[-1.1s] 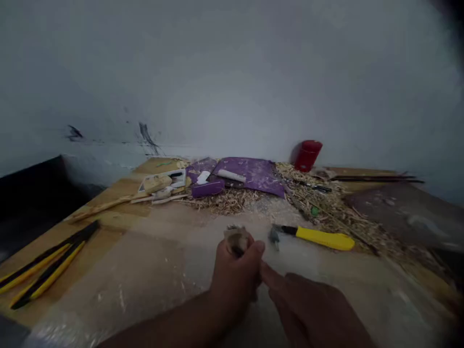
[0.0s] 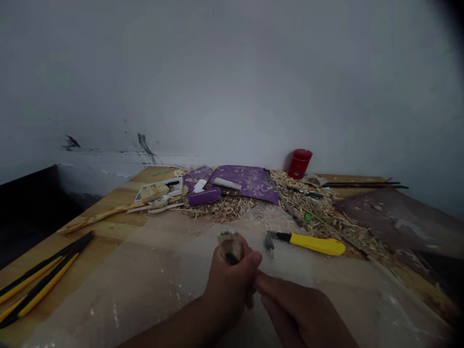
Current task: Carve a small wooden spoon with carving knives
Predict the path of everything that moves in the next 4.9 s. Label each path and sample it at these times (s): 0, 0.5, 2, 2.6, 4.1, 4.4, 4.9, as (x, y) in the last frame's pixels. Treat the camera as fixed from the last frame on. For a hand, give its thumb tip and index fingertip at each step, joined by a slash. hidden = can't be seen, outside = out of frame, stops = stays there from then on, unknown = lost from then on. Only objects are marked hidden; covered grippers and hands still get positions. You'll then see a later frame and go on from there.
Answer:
small wooden spoon: (231, 249) (230, 249) (236, 235) (235, 237) (228, 244) (225, 241) (224, 238)
wooden-handled carving knife: (233, 260) (232, 256) (258, 248) (250, 249) (235, 249) (231, 247) (230, 240)
left hand: (259, 251)/(246, 262) (253, 242)/(245, 253) (250, 239)/(254, 231) (250, 250)/(246, 232) (243, 241)/(240, 247) (242, 236)/(239, 246) (240, 231)/(239, 246)
right hand: (263, 298)/(244, 293) (256, 288)/(237, 283) (279, 274)/(259, 246) (276, 287)/(252, 253) (272, 297)/(250, 263) (260, 293)/(246, 259) (258, 284)/(242, 252)

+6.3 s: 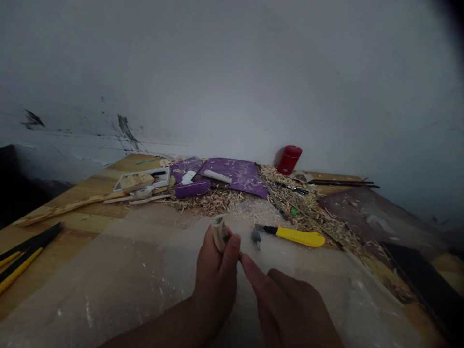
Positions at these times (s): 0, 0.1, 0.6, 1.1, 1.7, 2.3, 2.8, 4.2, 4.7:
wooden-handled carving knife: (240, 257) (239, 256) (223, 238) (237, 258) hidden hidden hidden (225, 239) (221, 242)
left hand: (233, 233)/(232, 239) (234, 233)/(232, 240) (232, 232)/(232, 242) (237, 233)/(233, 242) (230, 230)/(227, 240) (239, 236)/(230, 250) (239, 237)/(232, 248) (237, 230)/(230, 239) (233, 231)/(228, 242)
right hand: (263, 289)/(241, 255) (263, 292)/(242, 256) (252, 285)/(237, 253) (261, 290)/(240, 261) (249, 289)/(236, 255) (259, 295)/(237, 264) (263, 295)/(240, 264) (256, 278)/(238, 249) (253, 290)/(236, 260)

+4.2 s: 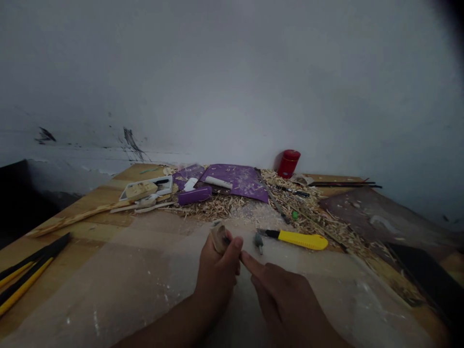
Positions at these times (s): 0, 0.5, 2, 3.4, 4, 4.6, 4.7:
wooden-handled carving knife: (227, 243) (224, 246) (244, 268) (222, 247) (222, 245) (220, 241) (222, 241)
left hand: (239, 233)/(232, 243) (234, 235)/(231, 246) (243, 247)/(230, 251) (237, 238)/(228, 245) (234, 234)/(227, 244) (230, 232)/(230, 250) (230, 233)/(228, 242)
right hand: (258, 281)/(240, 252) (256, 293)/(239, 263) (273, 300)/(245, 267) (260, 294)/(239, 265) (258, 299)/(240, 267) (248, 285)/(233, 255) (254, 284)/(237, 255)

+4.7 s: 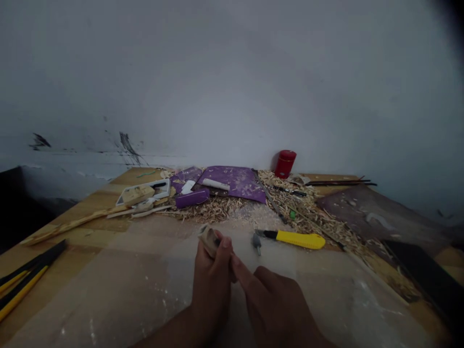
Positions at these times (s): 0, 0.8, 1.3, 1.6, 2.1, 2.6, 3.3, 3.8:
small wooden spoon: (210, 243) (207, 246) (205, 243) (207, 244) (205, 222) (218, 221) (242, 227) (222, 236)
wooden-handled carving knife: (218, 244) (217, 250) (216, 246) (217, 244) (252, 234) (279, 223) (270, 226) (252, 242)
left hand: (226, 235)/(225, 244) (228, 237)/(223, 251) (228, 234)/(224, 249) (228, 231)/(224, 249) (224, 221)/(214, 220) (217, 226)/(219, 223) (252, 223)/(252, 214) (231, 234)/(233, 233)
right hand: (251, 286)/(233, 257) (248, 299)/(232, 265) (244, 292)/(230, 263) (244, 288)/(228, 257) (260, 250)/(248, 233) (271, 223)/(271, 215) (267, 234)/(263, 232) (262, 257)/(252, 239)

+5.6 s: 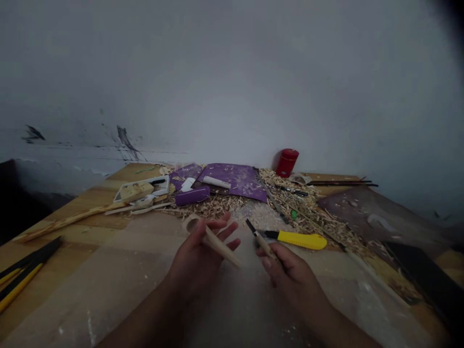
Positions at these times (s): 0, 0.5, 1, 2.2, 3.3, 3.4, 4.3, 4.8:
small wooden spoon: (212, 241) (216, 258) (221, 254) (220, 245) (211, 254) (210, 255) (217, 252) (215, 246)
wooden-handled carving knife: (263, 244) (278, 235) (272, 239) (240, 260) (220, 258) (218, 258) (224, 262) (218, 252)
left hand: (205, 218)/(219, 225) (206, 227)/(221, 254) (224, 230)/(233, 251) (233, 259)/(233, 248) (233, 250)/(227, 258) (232, 249)/(227, 260) (246, 256)/(230, 266) (236, 240)/(231, 260)
right hand: (263, 256)/(257, 256) (277, 251)/(265, 249) (273, 251)/(262, 237) (264, 285)/(241, 261) (249, 303)/(230, 272) (247, 302)/(230, 270) (268, 300)/(236, 272) (248, 289)/(227, 265)

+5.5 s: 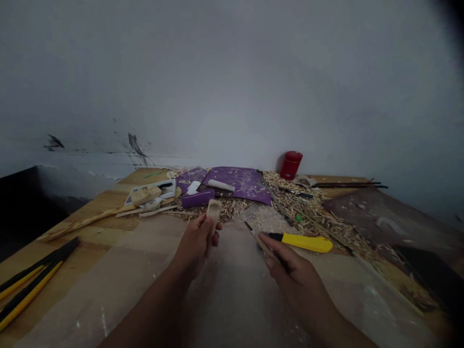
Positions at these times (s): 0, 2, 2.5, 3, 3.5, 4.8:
small wooden spoon: (212, 218) (225, 243) (226, 244) (225, 248) (224, 241) (226, 239)
wooden-handled carving knife: (263, 246) (242, 266) (242, 261) (244, 273) (240, 257) (245, 258)
left hand: (215, 218)/(220, 225) (237, 247)/(235, 246) (237, 246)/(238, 250) (239, 254)/(236, 253) (232, 244)/(237, 250) (236, 245)/(235, 239)
right hand: (267, 256)/(259, 237) (263, 297)/(246, 268) (261, 291)/(242, 264) (272, 304)/(246, 271) (259, 288)/(240, 263) (269, 286)/(247, 260)

